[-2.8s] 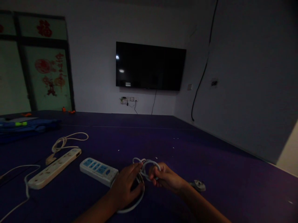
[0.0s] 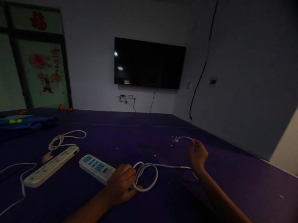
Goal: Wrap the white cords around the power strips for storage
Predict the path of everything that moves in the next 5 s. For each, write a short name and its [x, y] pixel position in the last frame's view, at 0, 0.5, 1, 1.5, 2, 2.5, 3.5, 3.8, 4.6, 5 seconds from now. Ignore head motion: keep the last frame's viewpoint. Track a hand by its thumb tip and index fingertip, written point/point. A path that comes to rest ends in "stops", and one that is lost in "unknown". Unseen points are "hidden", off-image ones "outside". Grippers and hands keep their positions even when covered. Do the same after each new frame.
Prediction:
white power strip with blue sockets and white cord: [99, 170] [99, 170] [98, 169] [98, 169] [96, 168] [97, 169] [105, 170] [111, 167] [141, 166] [140, 171]
left hand: [141, 187]/[135, 186] [141, 186]/[136, 184] [139, 180]/[136, 164] [132, 164]/[128, 155] [126, 161]/[125, 154] [133, 173]/[128, 166] [137, 174]/[134, 177] [132, 186]/[131, 157] [138, 187]/[137, 164] [136, 175]/[139, 174]
right hand: [193, 142]/[191, 141] [205, 151]/[203, 150] unknown

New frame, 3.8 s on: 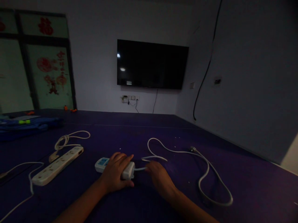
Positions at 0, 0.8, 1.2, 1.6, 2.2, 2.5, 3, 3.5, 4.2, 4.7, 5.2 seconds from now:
white power strip with blue sockets and white cord: [114, 168] [145, 167] [143, 172] [133, 158] [130, 151] [138, 167] [146, 179] [143, 163] [124, 147] [121, 145] [116, 142]
left hand: [135, 187]/[135, 158] [142, 189]/[140, 165] [139, 176]/[142, 175] [132, 163]/[137, 167] [129, 163]/[125, 150] [128, 172]/[135, 158] [137, 190]/[143, 167] [139, 180]/[135, 160] [125, 157]/[118, 149] [123, 155]/[115, 147] [118, 150]/[110, 145]
right hand: [147, 169]/[144, 173] [170, 151]/[166, 157] [171, 150]/[168, 155] [154, 161]/[150, 151] [147, 178]/[138, 176] [150, 172]/[145, 171] [166, 159]/[153, 151] [157, 166]/[151, 161] [153, 172]/[145, 165] [155, 173]/[147, 169] [156, 167]/[150, 166]

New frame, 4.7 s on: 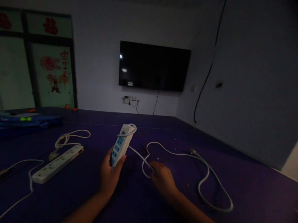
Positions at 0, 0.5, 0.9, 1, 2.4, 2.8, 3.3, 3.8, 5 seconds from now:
white power strip with blue sockets and white cord: [122, 145] [117, 142] [125, 148] [132, 154] [148, 164] [131, 150] [120, 144] [122, 148] [139, 165]
left hand: [124, 155]/[116, 147] [119, 150]/[111, 144] [121, 156]/[119, 146] [123, 161]/[127, 150] [142, 178]/[141, 162] [129, 158]/[126, 150] [121, 152]/[113, 146] [119, 156]/[116, 146] [126, 166]/[137, 161]
right hand: [155, 174]/[147, 170] [156, 169]/[150, 167] [156, 168]/[147, 166] [165, 161]/[157, 160] [157, 168]/[151, 166] [154, 168]/[152, 171] [153, 169]/[150, 167] [158, 166]/[152, 164] [165, 160]/[161, 158]

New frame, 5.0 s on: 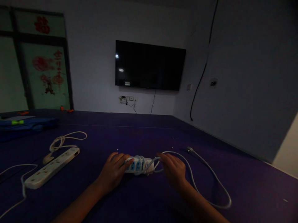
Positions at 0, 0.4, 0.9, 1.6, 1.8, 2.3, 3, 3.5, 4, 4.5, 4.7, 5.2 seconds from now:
white power strip with blue sockets and white cord: [136, 165] [143, 179] [147, 170] [118, 148] [122, 150] [133, 160] [140, 169] [144, 174] [153, 192] [147, 172] [138, 159] [131, 156]
left hand: [123, 167]/[134, 161] [133, 186]/[142, 170] [138, 186]/[139, 163] [118, 154]/[113, 149] [120, 158]/[116, 150] [126, 168]/[129, 157] [130, 173]/[139, 167] [131, 179]/[141, 174] [133, 190]/[144, 185] [129, 181]/[134, 167] [128, 169]/[129, 157] [125, 164]/[125, 153]
right hand: [162, 158]/[157, 157] [164, 151]/[162, 148] unknown

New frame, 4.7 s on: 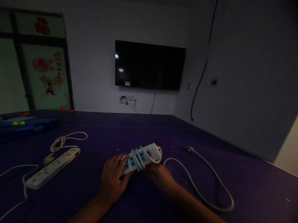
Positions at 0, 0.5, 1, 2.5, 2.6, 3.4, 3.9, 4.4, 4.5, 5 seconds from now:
white power strip with blue sockets and white cord: [138, 159] [131, 156] [136, 161] [139, 173] [139, 171] [124, 153] [138, 167] [141, 173] [136, 168] [119, 151]
left hand: [128, 169]/[129, 157] [126, 164]/[125, 153] [129, 169]/[133, 158] [138, 185]/[137, 168] [137, 184]/[135, 166] [123, 157]/[117, 154] [134, 173]/[132, 164] [128, 177]/[134, 176] [124, 169]/[131, 168] [113, 147]/[120, 154]
right hand: [147, 170]/[141, 165] [145, 181]/[137, 175] [145, 179]/[142, 180] [143, 179]/[146, 170] [144, 177]/[145, 167] [153, 164]/[150, 154] [169, 154]/[164, 143] [157, 165]/[151, 162] [156, 168]/[149, 166] [156, 169]/[145, 163]

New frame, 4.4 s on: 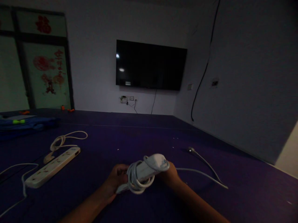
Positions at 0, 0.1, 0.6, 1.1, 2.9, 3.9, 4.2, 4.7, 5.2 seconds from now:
white power strip with blue sockets and white cord: [141, 173] [136, 169] [119, 151] [126, 151] [139, 168] [131, 162] [137, 170] [147, 187] [145, 171]
left hand: [128, 178]/[134, 176] [124, 169]/[131, 168] [113, 147]/[120, 154] [124, 156]/[117, 155] [131, 173]/[119, 171] [132, 174]/[121, 169] [135, 185]/[129, 173] [143, 209]/[130, 189] [134, 184]/[119, 176]
right hand: [157, 165]/[151, 163] [156, 169]/[149, 166] [156, 170]/[145, 163] [151, 171]/[147, 170] [148, 166]/[141, 164] [144, 182]/[144, 181] [146, 182]/[144, 174] [147, 179]/[145, 166] [149, 166]/[150, 171]

